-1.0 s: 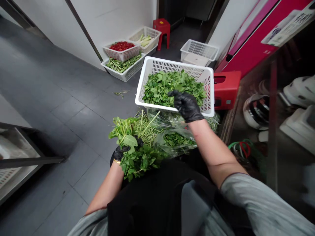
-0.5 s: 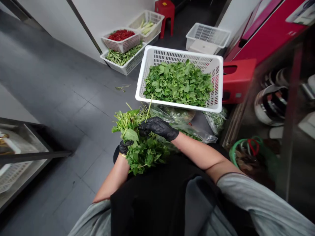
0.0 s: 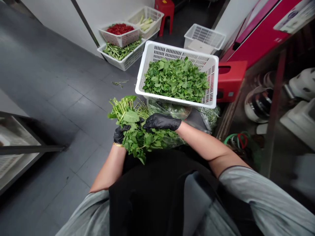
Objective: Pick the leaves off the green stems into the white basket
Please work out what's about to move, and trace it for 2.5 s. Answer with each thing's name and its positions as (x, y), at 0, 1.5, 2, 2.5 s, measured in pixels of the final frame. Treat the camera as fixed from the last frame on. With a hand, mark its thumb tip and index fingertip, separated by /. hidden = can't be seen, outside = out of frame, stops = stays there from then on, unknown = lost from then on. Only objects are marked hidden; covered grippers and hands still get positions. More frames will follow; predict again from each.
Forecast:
bunch of leafy green stems: (132, 130) (128, 122) (130, 124) (133, 127)
left hand: (127, 126)/(127, 120) (128, 116)/(128, 114) unknown
right hand: (143, 130)/(148, 132) (176, 62)/(168, 68) (139, 117)/(137, 112) (135, 114)/(137, 117)

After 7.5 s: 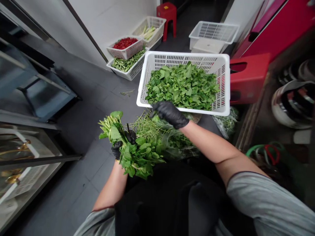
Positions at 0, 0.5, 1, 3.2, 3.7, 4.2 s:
bunch of leafy green stems: (128, 147) (130, 136) (137, 148) (137, 151) (150, 155) (152, 165)
left hand: (120, 142)/(127, 140) (123, 127)/(124, 124) (133, 143)/(133, 138) (126, 141)/(134, 142) (150, 149)/(145, 146) (157, 165)/(150, 147)
right hand: (150, 103)/(152, 111) (151, 101)/(149, 97) (131, 128)/(136, 130) (181, 119)/(170, 113) (174, 128)/(165, 123) (178, 166)/(167, 147)

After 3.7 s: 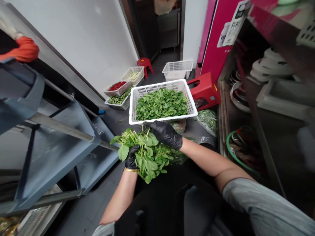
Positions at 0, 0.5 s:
left hand: (140, 146)/(136, 145) (144, 152)/(138, 143)
right hand: (152, 127)/(146, 126) (150, 142)/(145, 136)

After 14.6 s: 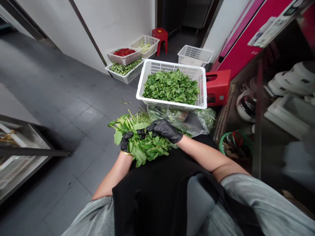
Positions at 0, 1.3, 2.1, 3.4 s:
bunch of leafy green stems: (139, 138) (138, 126) (136, 129) (121, 134)
left hand: (131, 133)/(134, 132) (138, 122)/(139, 121) (139, 126)/(135, 119) (121, 128)/(124, 127)
right hand: (150, 126)/(150, 128) (147, 106)/(146, 103) (142, 117)/(142, 117) (140, 93)/(142, 99)

